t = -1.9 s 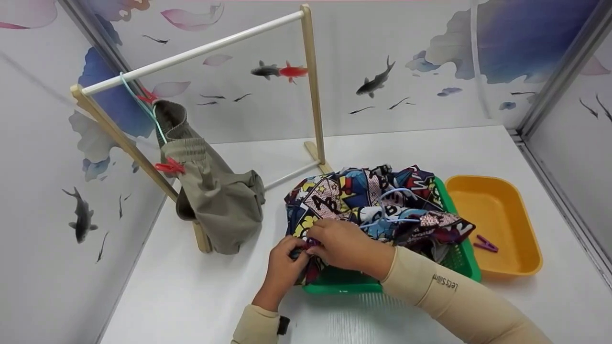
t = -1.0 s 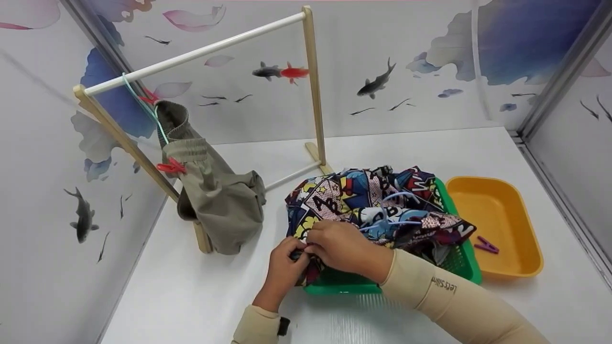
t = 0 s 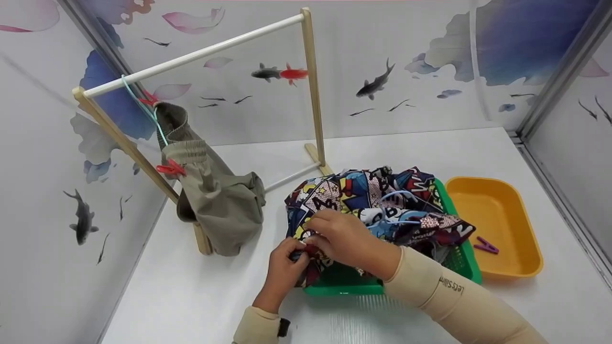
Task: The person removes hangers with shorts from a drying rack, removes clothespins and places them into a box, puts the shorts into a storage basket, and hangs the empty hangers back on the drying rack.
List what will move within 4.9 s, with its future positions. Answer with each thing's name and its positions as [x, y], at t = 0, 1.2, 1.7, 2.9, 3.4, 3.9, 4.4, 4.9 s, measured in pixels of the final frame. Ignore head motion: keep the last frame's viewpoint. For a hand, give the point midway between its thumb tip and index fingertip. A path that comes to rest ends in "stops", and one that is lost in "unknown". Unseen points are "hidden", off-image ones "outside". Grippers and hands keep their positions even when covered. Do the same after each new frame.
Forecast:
purple clothespin: hidden [330, 236] [353, 244] [431, 220] [468, 195] [482, 190] [483, 192] [483, 196]
right hand: [311, 234] [327, 236] [347, 243] [429, 219] [464, 198] [478, 194] [477, 195] [474, 202]

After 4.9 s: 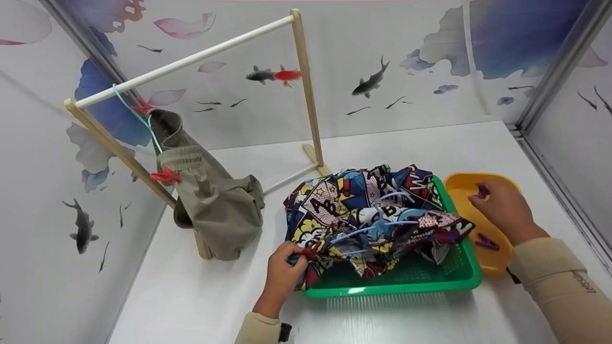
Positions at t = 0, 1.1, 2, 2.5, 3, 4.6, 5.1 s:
purple clothespin: [482, 192] [481, 201] hidden hidden hidden hidden [478, 224]
right hand: [473, 199] [476, 207] [474, 220] [477, 230] [471, 230] unknown

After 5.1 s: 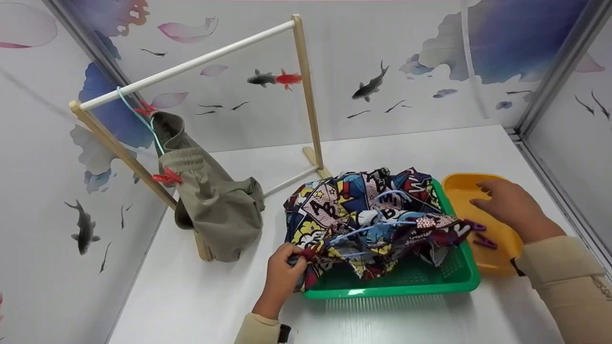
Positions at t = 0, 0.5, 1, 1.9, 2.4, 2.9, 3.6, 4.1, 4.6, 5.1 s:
light blue wire hanger: [380, 226] [380, 226] [380, 226] [380, 226] [380, 228] [380, 227] [390, 216] [393, 213] [396, 212] [406, 208]
left hand: [310, 257] [309, 257] [309, 257] [309, 258] [311, 257] [312, 253] [327, 233] [337, 224] [336, 223] [327, 219]
right hand: [476, 196] [468, 199] [450, 213] [419, 225] [415, 226] [420, 224] [432, 214] [437, 210] [439, 209] [450, 207]

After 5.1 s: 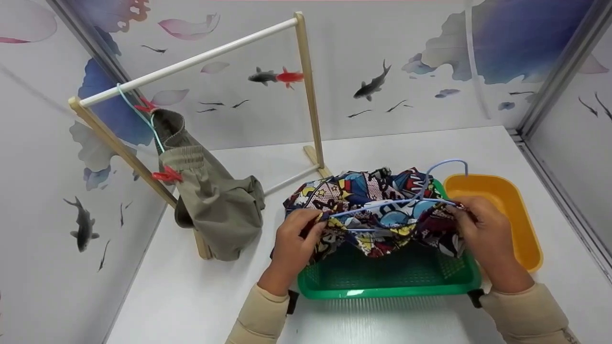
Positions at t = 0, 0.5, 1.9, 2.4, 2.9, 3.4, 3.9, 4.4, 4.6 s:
colorful comic-print shorts: [370, 211] [373, 211] [378, 212] [378, 211] [372, 216] [368, 220] [365, 222] stops
light blue wire hanger: [408, 208] [416, 207] [438, 193] [433, 182] [420, 185] [408, 192] [398, 200] [393, 208] [390, 211]
left hand: [329, 219] [321, 215] [313, 208] [329, 217] [347, 237] [350, 251] [352, 256] [355, 266] [355, 267]
right hand: [453, 207] [459, 207] [482, 200] [481, 191] [471, 193] [460, 196] [450, 201] [444, 206] [440, 208]

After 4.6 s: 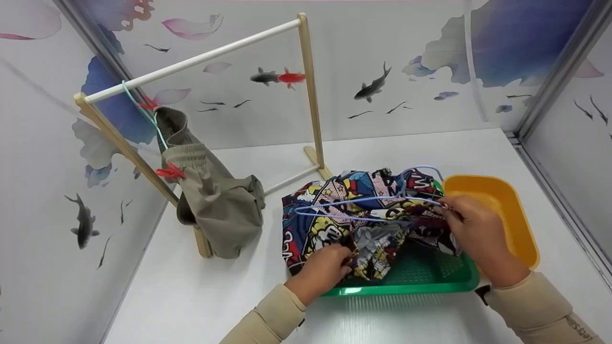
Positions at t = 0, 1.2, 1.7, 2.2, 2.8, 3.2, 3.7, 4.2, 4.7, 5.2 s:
light blue wire hanger: [390, 209] [385, 214] [385, 215] [385, 216] [385, 218] [386, 219] [384, 220] [380, 218] [369, 217] [348, 214]
left hand: [355, 266] [348, 252] [338, 232] [332, 219] [341, 218] [342, 219] [343, 222] [338, 220] [325, 217] [299, 212]

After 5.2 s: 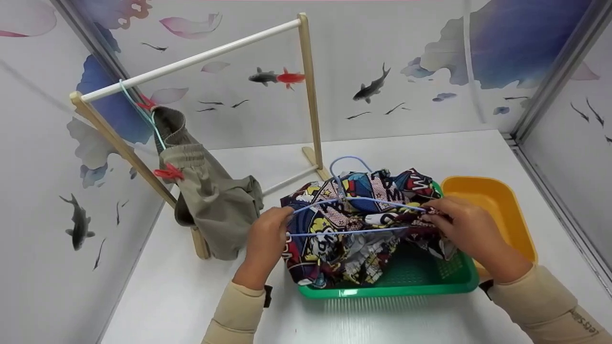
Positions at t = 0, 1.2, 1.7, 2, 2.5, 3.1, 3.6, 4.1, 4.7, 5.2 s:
light blue wire hanger: [347, 216] [327, 202] [330, 199] [331, 198] [335, 198] [339, 199] [339, 198] [337, 196] [325, 190] [314, 184]
left hand: [297, 214] [269, 214] [275, 214] [278, 215] [282, 215] [287, 217] [289, 217] [287, 217] [282, 217] [279, 221]
right hand: [429, 213] [432, 212] [404, 233] [391, 246] [388, 256] [392, 271] [402, 276] [403, 274] [407, 268] [438, 240]

